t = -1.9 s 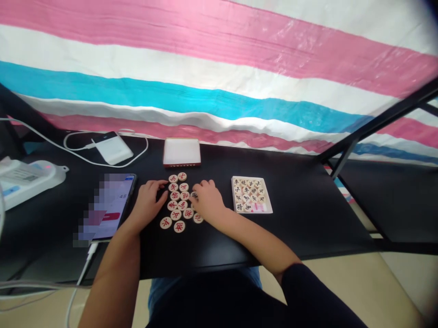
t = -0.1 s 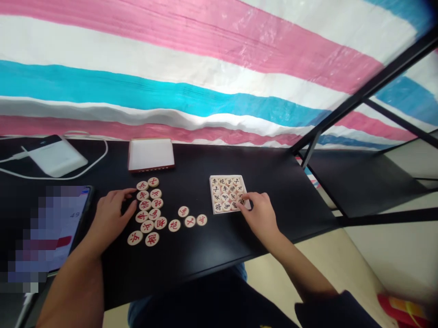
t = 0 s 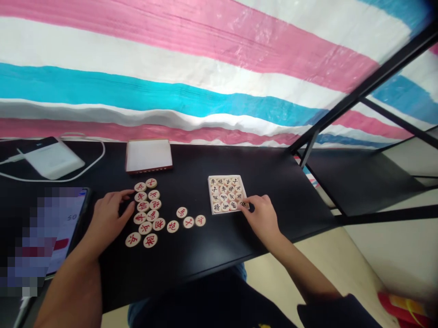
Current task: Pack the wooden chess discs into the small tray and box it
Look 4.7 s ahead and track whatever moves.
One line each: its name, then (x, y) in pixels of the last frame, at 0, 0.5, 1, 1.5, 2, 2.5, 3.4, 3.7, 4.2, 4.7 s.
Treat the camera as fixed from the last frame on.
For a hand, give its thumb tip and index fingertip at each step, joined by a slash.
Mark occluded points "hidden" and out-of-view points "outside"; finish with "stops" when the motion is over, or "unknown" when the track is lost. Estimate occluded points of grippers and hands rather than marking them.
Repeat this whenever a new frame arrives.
small square tray: (227, 194) (227, 194) (227, 194) (227, 194) (202, 184) (200, 186) (205, 185) stops
wooden disc with black character: (241, 204) (229, 199) (216, 194) stops
wooden disc with red character: (151, 183) (151, 183) (151, 183) (151, 183) (151, 182) (181, 184) (195, 171) stops
wooden disc with red character: (201, 220) (201, 220) (201, 220) (201, 220) (201, 220) (201, 220) (201, 220) (201, 221) (203, 171) (201, 171)
right hand: (241, 204)/(243, 205) (224, 201)/(221, 197) (198, 200)/(199, 185) (179, 186)/(178, 175) (151, 182)/(151, 181) (178, 184)/(179, 184) (218, 189)/(215, 187) (204, 227)/(196, 218) (204, 171)/(201, 171) (187, 218)/(184, 212)

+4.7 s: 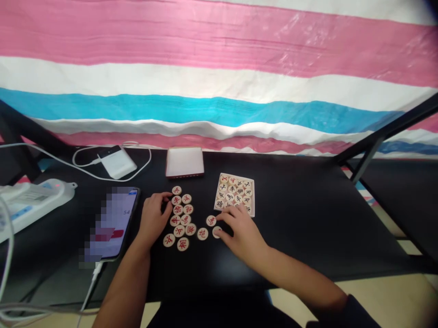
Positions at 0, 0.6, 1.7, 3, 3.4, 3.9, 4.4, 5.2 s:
wooden disc with red character: (217, 231) (241, 184) stops
wooden disc with red character: (211, 220) (211, 220) (250, 184) stops
wooden disc with red character: (203, 233) (203, 233) (203, 233) (222, 189) stops
wooden disc with red character: (190, 230) (190, 230) (190, 230) (190, 230) (190, 230) (195, 226) (232, 190) (231, 188)
right hand: (217, 228)/(215, 221) (243, 188)/(243, 183) (250, 186)/(250, 183) (221, 194)/(220, 192) (213, 208)/(207, 204) (200, 229)/(195, 224) (231, 192)/(228, 187) (197, 218)/(185, 215)

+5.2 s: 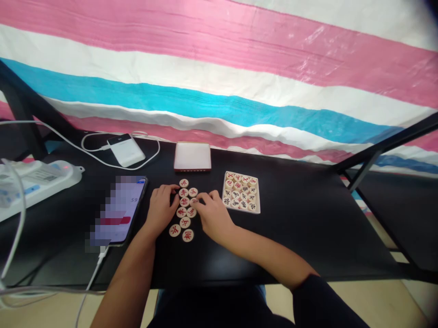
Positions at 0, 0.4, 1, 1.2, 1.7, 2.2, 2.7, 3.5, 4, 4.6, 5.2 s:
wooden disc with red character: (194, 202) (204, 208) (244, 188) stops
wooden disc with red character: (193, 192) (193, 192) (193, 192) (193, 192) (191, 193) (254, 189) stops
wooden disc with red character: (191, 212) (191, 212) (191, 212) (191, 212) (191, 212) (191, 212) (191, 212) (228, 194) stops
wooden disc with red character: (188, 235) (188, 235) (188, 235) (188, 235) (188, 235) (188, 235) (188, 235) (188, 235) (188, 235) (237, 197) (238, 194)
right hand: (203, 211)/(191, 207) (208, 209)/(205, 210) (242, 191)/(239, 187) (206, 200)/(200, 193) (192, 199)/(191, 192) (256, 192)/(255, 189) (249, 197)/(243, 191) (232, 196)/(228, 195) (192, 234)/(191, 221) (235, 205)/(233, 202) (186, 232)/(178, 226)

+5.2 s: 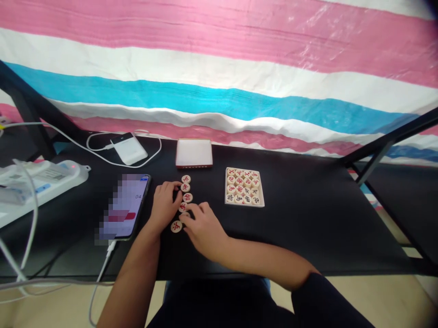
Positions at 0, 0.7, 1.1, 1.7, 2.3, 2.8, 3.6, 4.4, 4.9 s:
wooden disc with red character: (185, 217) (210, 220) (247, 191) stops
wooden disc with red character: (183, 207) (183, 207) (183, 207) (191, 215) (233, 199) (250, 192) (256, 191) stops
wooden disc with red character: (177, 226) (177, 226) (177, 226) (177, 226) (177, 226) (177, 226) (232, 198) stops
wooden disc with red character: (188, 197) (188, 197) (188, 197) (188, 197) (188, 197) (188, 197) (188, 197) (206, 197) (239, 198)
right hand: (189, 227)/(181, 221) (214, 224)/(208, 220) (250, 193)/(247, 190) (197, 219)/(190, 213) (232, 204)/(231, 202) (241, 203)/(236, 197) (236, 200)/(234, 197) (207, 201)/(208, 197) (237, 202)/(232, 197)

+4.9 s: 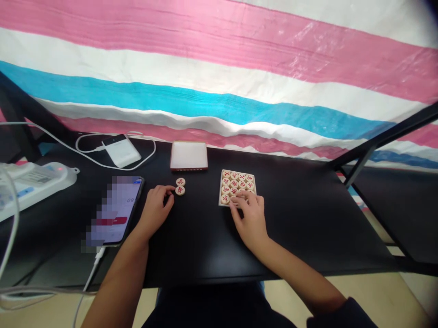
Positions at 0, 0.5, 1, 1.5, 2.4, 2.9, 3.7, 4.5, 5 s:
printed chess box lid: (189, 156) (189, 156) (189, 156) (189, 156) (189, 156) (189, 156) (200, 159) (231, 182) (237, 188)
wooden disc with red character: (180, 190) (180, 190) (190, 197) (245, 201) (242, 201) (242, 201) (242, 201) hidden hidden
wooden disc with red character: (181, 181) (181, 181) (181, 181) (181, 181) (179, 178) (255, 199) (259, 205) hidden hidden
left hand: (173, 195)/(176, 191) (172, 195)/(175, 190) (173, 195)/(175, 190) (174, 195)/(176, 190) (172, 196)/(175, 190) (174, 194)/(176, 189) (192, 173)/(192, 172) (211, 180)/(208, 169) (229, 193)/(225, 178)
right hand: (231, 204)/(227, 200) (188, 193)/(189, 190) (189, 201)/(191, 197) (245, 205)/(243, 202) (180, 184)/(182, 177) (254, 202)/(253, 192) (253, 202)/(250, 192) (264, 181)/(264, 168) (249, 181)/(253, 169)

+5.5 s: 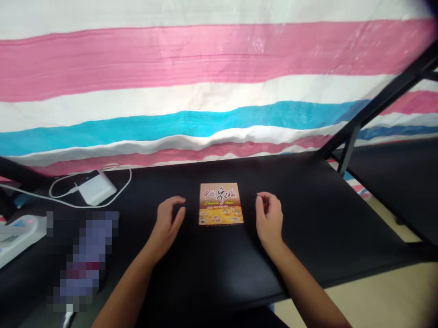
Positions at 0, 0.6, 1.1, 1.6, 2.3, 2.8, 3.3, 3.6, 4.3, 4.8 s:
printed chess box lid: (220, 203) (220, 203) (220, 203) (220, 203) (220, 203) (220, 203) (220, 203) (220, 203) (220, 202) (209, 177)
left hand: (184, 210)/(185, 202) (178, 225)/(178, 226) (178, 225)/(178, 226) (178, 224)/(178, 226) (179, 225)/(178, 226) (179, 225)/(178, 225) (179, 224)/(178, 225) (179, 224)/(179, 226) (230, 228)/(233, 203) (200, 193)/(200, 174)
right hand: (258, 199)/(256, 195) (243, 201)/(236, 201) (257, 199)/(253, 208) (268, 199)/(267, 210) (264, 200)/(261, 209) stops

